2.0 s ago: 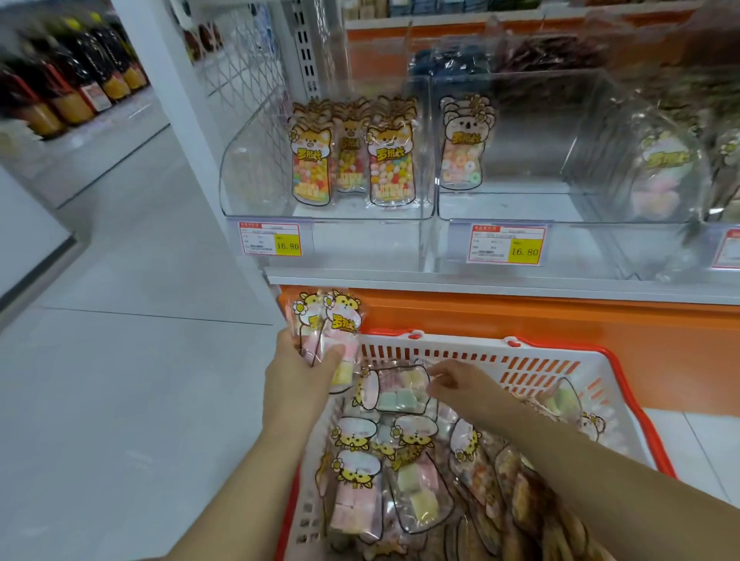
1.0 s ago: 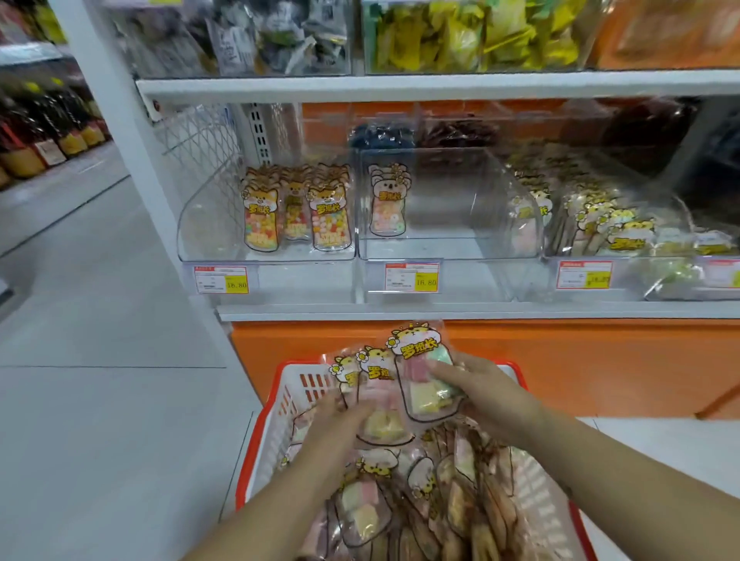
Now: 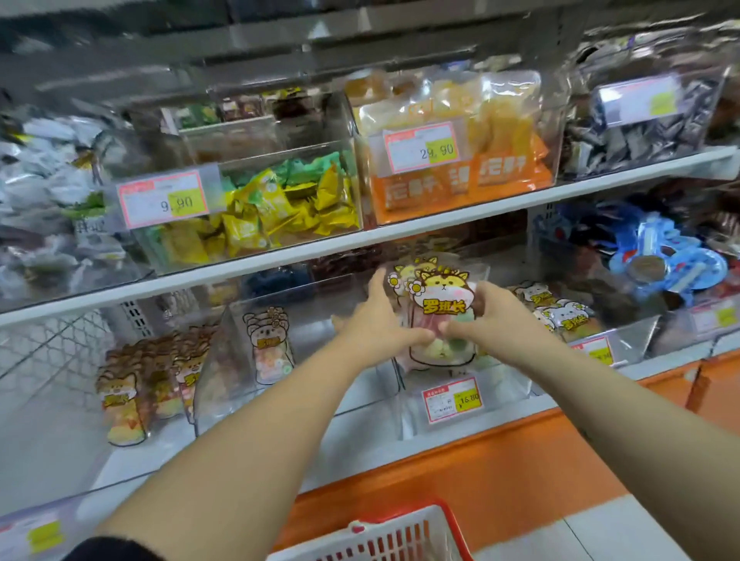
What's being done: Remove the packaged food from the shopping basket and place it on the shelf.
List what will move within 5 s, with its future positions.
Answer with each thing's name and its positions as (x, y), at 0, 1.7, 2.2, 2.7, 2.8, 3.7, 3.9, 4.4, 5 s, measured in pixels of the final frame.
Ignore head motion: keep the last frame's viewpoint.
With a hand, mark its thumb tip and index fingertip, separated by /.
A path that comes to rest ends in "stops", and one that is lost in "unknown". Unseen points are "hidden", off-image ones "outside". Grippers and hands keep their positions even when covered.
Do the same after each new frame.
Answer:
tiger marshmallow pack: (443, 318) (420, 365) (422, 360) (413, 344) (414, 344) (417, 352) stops
right hand: (437, 331)/(448, 311) (436, 379)/(437, 378) (449, 365)/(448, 375) (477, 358)/(480, 365) (477, 358)/(485, 368) (442, 405)/(439, 404) (383, 509)/(373, 494) outside outside

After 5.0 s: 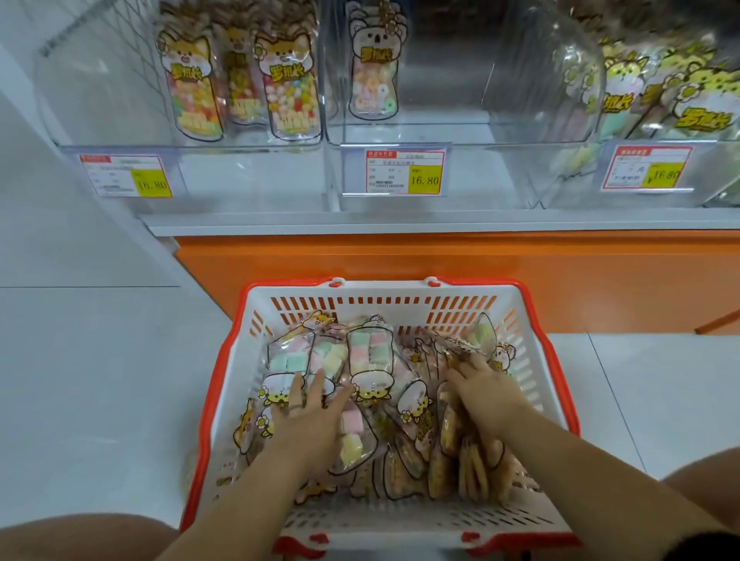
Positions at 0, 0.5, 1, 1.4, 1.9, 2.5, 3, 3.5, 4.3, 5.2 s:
koala ring candy pack: hidden (453, 341) (365, 357) (370, 361) (369, 361) (379, 351) (377, 378) (348, 353) stops
koala ring candy pack: hidden hidden hidden (470, 354) (469, 337) (410, 349) (400, 389) hidden hidden hidden
left hand: (334, 438)/(350, 385) (359, 397)/(362, 374) (367, 359)/(365, 364) (370, 360)/(367, 353) (362, 349)/(369, 351) (388, 329)/(382, 339) (386, 355)/(374, 360) (342, 359)/(349, 359) (335, 350)/(323, 356) (343, 342)/(323, 352)
right hand: (478, 402)/(450, 368) (461, 324)/(457, 326) (393, 381)/(390, 373) (488, 370)/(481, 354) (479, 339)/(486, 327) (407, 345)/(416, 338) (404, 369)/(388, 368) (496, 369)/(485, 361) (445, 389)/(427, 375) (457, 354)/(459, 329)

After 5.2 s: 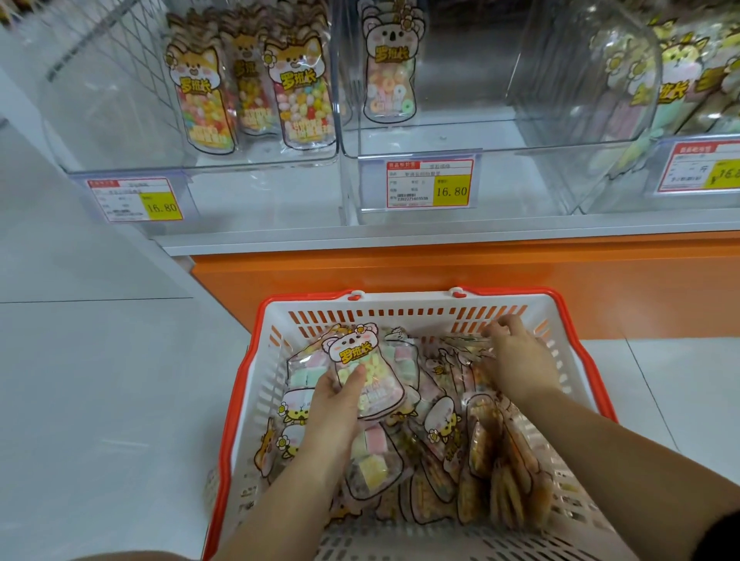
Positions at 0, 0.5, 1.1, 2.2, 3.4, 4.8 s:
koala ring candy pack: (365, 371) (364, 359) (463, 312) (477, 24) hidden hidden
koala ring candy pack: (474, 349) (475, 360) (511, 345) (526, 69) (461, 74) (445, 74)
left hand: (365, 360)/(344, 367) (366, 343)/(349, 343) (475, 305)/(435, 247) (543, 83)/outside (412, 147)/(403, 117) (419, 138)/(403, 80)
right hand: (485, 366)/(486, 340) (499, 304)/(499, 309) (546, 243)/(529, 255) (506, 107)/(506, 50) (452, 95)/(485, 69) (434, 86)/(448, 73)

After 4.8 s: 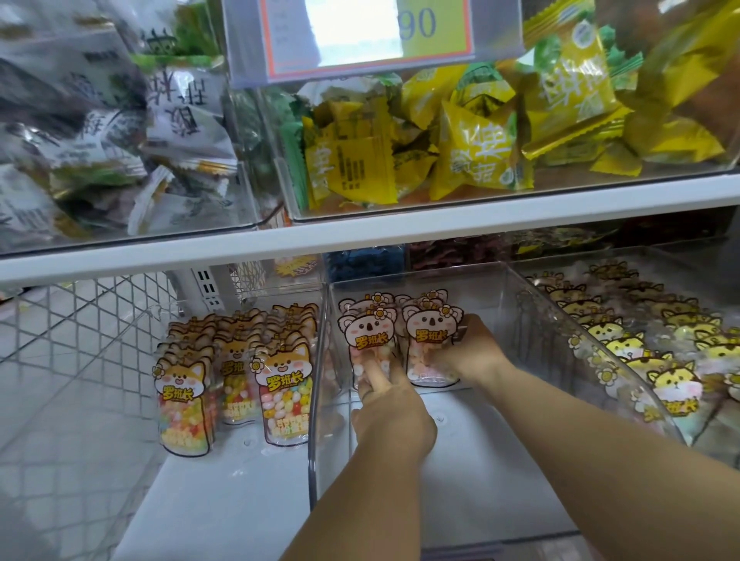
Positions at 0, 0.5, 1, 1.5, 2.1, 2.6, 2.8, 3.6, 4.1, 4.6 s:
left hand: (416, 418)/(392, 356) (420, 418)/(392, 359) (413, 420)/(391, 355) (413, 426)/(395, 365) (424, 421)/(401, 359) (463, 527)/(459, 453) outside outside outside outside
right hand: (423, 362)/(434, 338) (420, 361)/(458, 317) (450, 367)/(455, 329) (425, 358)/(461, 315) (439, 355)/(479, 317) (492, 530)/(468, 442) outside outside outside outside

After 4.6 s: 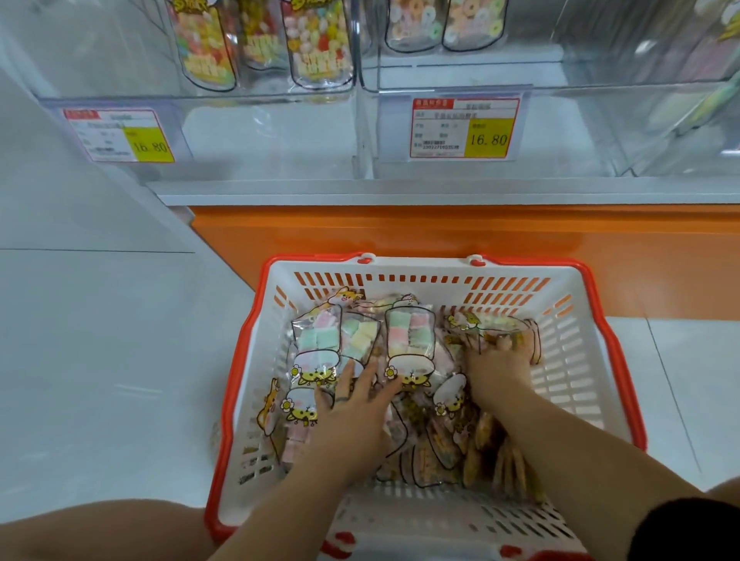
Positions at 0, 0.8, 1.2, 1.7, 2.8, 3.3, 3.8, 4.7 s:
bunch of koala ring candy packs: hidden (478, 368) (424, 363) (384, 366) (393, 352) (429, 348) (401, 310) outside
tiger marshmallow pack: hidden hidden hidden hidden (482, 338) (533, 344) (517, 323) outside
left hand: (381, 425)/(398, 376) (395, 404)/(405, 369) (420, 359)/(415, 342) (393, 365)/(368, 331) (402, 345)/(366, 315) (447, 355)/(414, 315) (460, 330)/(390, 250) outside
right hand: (482, 385)/(476, 354) (499, 371)/(488, 358) (420, 420)/(420, 400) (490, 368)/(478, 354) (525, 306)/(523, 287) (530, 288)/(523, 270) (474, 337)/(470, 291) outside

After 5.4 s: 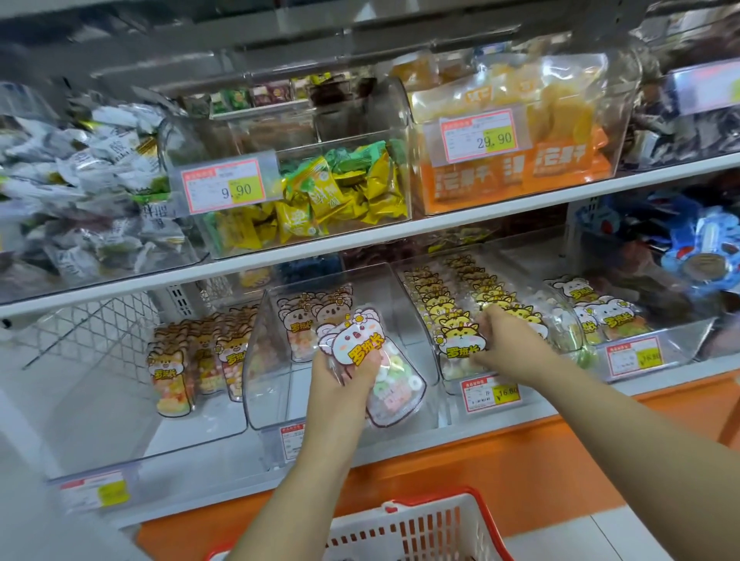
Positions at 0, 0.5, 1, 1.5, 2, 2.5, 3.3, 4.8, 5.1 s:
bunch of koala ring candy packs: (375, 364) (378, 366) (347, 339) (377, 342) (380, 305) (378, 310) (372, 313) stops
left hand: (376, 354)/(353, 334) (380, 355)/(355, 334) (352, 335)/(336, 336) (386, 352)/(377, 329) (365, 357)/(351, 337) (344, 350)/(340, 328) (351, 352)/(334, 327) outside outside
right hand: (475, 362)/(484, 335) (475, 350)/(482, 313) (432, 325)/(430, 308) (382, 351)/(368, 305) (381, 287)/(379, 278) (375, 290)/(347, 272) (378, 305)/(371, 272) outside outside

